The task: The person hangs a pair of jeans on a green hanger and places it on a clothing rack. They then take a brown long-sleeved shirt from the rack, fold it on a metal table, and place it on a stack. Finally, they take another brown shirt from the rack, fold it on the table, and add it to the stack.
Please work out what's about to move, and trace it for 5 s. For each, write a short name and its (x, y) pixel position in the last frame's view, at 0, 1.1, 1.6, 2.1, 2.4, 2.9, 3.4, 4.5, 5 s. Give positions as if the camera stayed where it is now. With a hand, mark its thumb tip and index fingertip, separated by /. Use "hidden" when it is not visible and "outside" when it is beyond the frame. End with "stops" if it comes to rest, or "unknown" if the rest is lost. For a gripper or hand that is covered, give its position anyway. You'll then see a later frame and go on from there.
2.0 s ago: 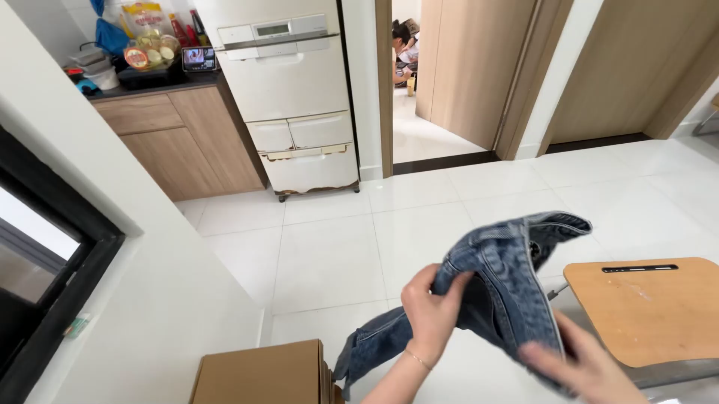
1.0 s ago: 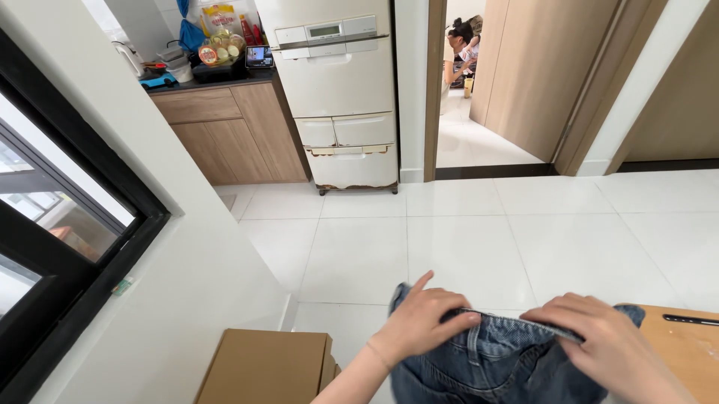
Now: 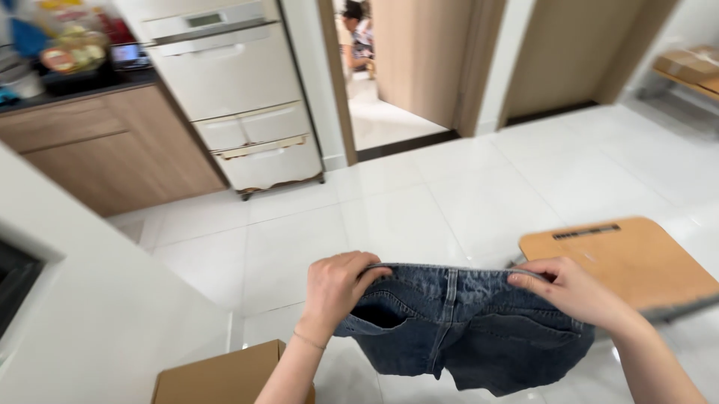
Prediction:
blue denim shorts: (461, 325) (665, 364) (611, 326) (602, 343) (596, 340) (572, 346) (546, 374) (523, 364) (491, 373)
left hand: (390, 268)/(374, 269) (673, 298)/(653, 304) (587, 287)/(569, 282) (595, 287)/(572, 287) (598, 273)/(582, 278) (596, 288)/(579, 295) (598, 302)/(595, 297) (572, 287)/(605, 292) (515, 288)/(533, 322)
right hand: (511, 279)/(510, 292) outside outside outside outside outside outside outside outside

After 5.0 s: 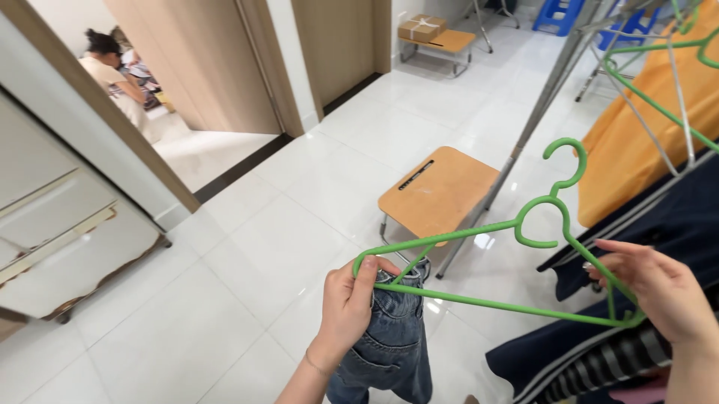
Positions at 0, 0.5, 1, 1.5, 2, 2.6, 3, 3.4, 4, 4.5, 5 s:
blue denim shorts: (388, 342) (376, 368) (333, 380) (323, 370) (336, 364) (339, 371) (366, 362) (459, 337) (620, 305) (646, 212) (642, 230)
green plastic hanger: (522, 264) (534, 292) (381, 283) (319, 282) (320, 278) (316, 286) (401, 300) (520, 285) (692, 235) outside outside
left hand: (370, 258)/(397, 276) (344, 295)/(376, 312) (198, 360)/(245, 355) (117, 333)/(162, 344) (128, 325)/(168, 334) (126, 354)/(171, 352) (232, 282)/(264, 291) (432, 238)/(436, 227) (663, 237)/(646, 219) (687, 233)/(683, 218) (642, 255)/(654, 255)
right hand: (636, 254)/(603, 246) (368, 307)/(349, 282) (416, 287)/(415, 292) (525, 268)/(460, 273) (517, 281)/(503, 288) (495, 259)/(477, 258) (498, 328)/(516, 343) (579, 348)/(608, 383) (697, 279)/(708, 313) outside outside

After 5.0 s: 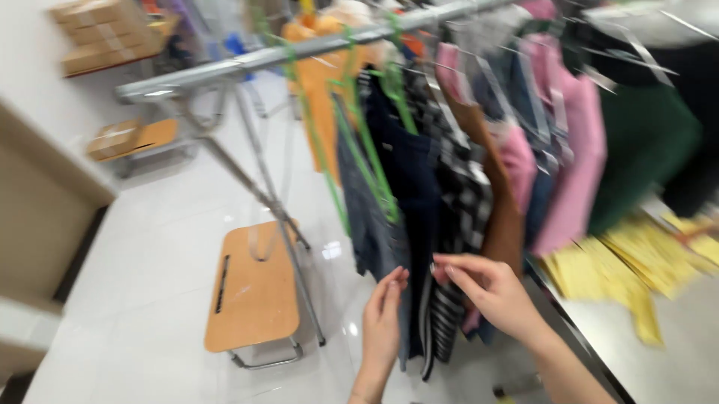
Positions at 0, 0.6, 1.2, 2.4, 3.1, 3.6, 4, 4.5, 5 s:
rust-brown long-sleeved shirt: hidden outside outside outside (472, 397) outside outside outside outside
left hand: (394, 284)/(401, 270) (631, 362)/(648, 366) outside outside outside outside outside outside outside
right hand: (449, 271)/(433, 258) outside outside outside outside/(509, 377) outside/(411, 376) (489, 338)/(507, 348) (476, 370)/(489, 375) outside

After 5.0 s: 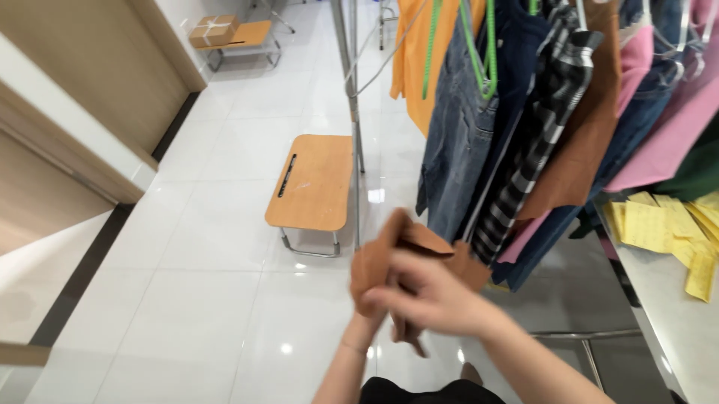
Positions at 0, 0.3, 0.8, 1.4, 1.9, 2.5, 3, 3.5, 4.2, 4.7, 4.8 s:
green plastic hanger: (431, 47) (431, 47) (431, 47) (431, 47) (431, 47) (431, 47) (431, 47) (435, 4) (434, 222) (351, 291) (348, 292)
rust-brown long-sleeved shirt: (410, 258) (375, 276) (380, 287) (424, 244) (404, 301) (437, 323) (416, 238) (360, 186) (328, 277) (295, 329) (246, 304)
left hand: (364, 264)/(369, 268) (325, 224)/(318, 228) (307, 264)/(258, 237) (378, 282)/(374, 301) (388, 249)/(402, 239) (412, 276)/(387, 246) (362, 223)/(374, 206) (331, 175)/(342, 176) (263, 241)/(277, 235) (262, 283)/(277, 267) (272, 283)/(281, 261)
right hand: (376, 285)/(387, 287) (439, 301)/(431, 268) (442, 221)/(450, 238) (485, 149)/(478, 157) (435, 285)/(429, 277) (417, 278)/(421, 293) (418, 189)/(420, 203) (424, 51)/(426, 28) (471, 251)/(452, 224) (406, 322)/(381, 300) (378, 328)/(353, 294)

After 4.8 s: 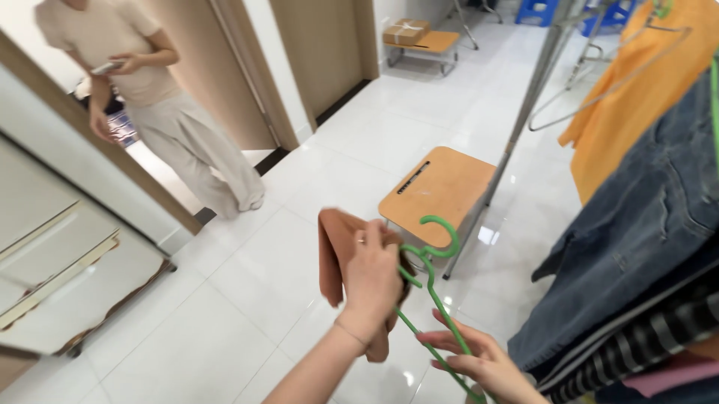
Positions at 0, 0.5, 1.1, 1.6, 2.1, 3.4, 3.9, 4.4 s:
green plastic hanger: (433, 309) (455, 290) (366, 257) (463, 281) (593, 251) outside hidden hidden
rust-brown long-sleeved shirt: (348, 269) (376, 312) (316, 363) (392, 332) (530, 307) (607, 194) stops
left hand: (375, 264)/(389, 251) (344, 254)/(329, 243) (235, 292)/(192, 309) (337, 278)/(321, 286) (508, 268)/(498, 228) (628, 318)/(631, 328) outside outside
right hand: (446, 358)/(435, 314) (507, 350)/(469, 313) (480, 309)/(475, 299) (507, 285)/(512, 274) (607, 295)/(606, 295) (610, 304)/(600, 289) outside unknown

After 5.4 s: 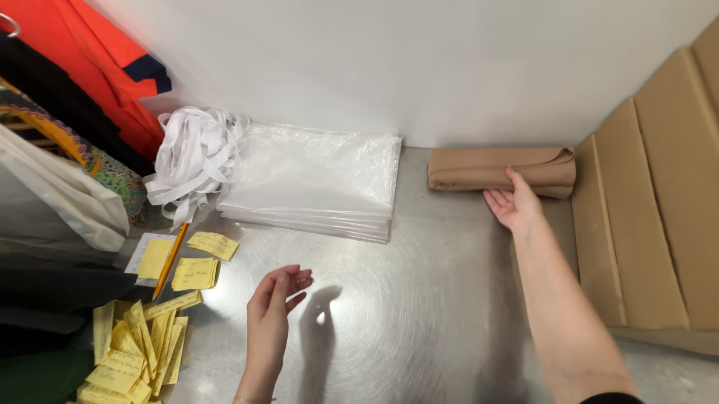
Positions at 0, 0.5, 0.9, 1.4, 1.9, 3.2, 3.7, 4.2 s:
tan long-sleeved shirt: (500, 171) outside outside outside outside hidden outside hidden
left hand: (281, 276)/(299, 271) outside outside unknown
right hand: (507, 170)/(507, 175) (406, 391)/(397, 374) outside outside outside unknown

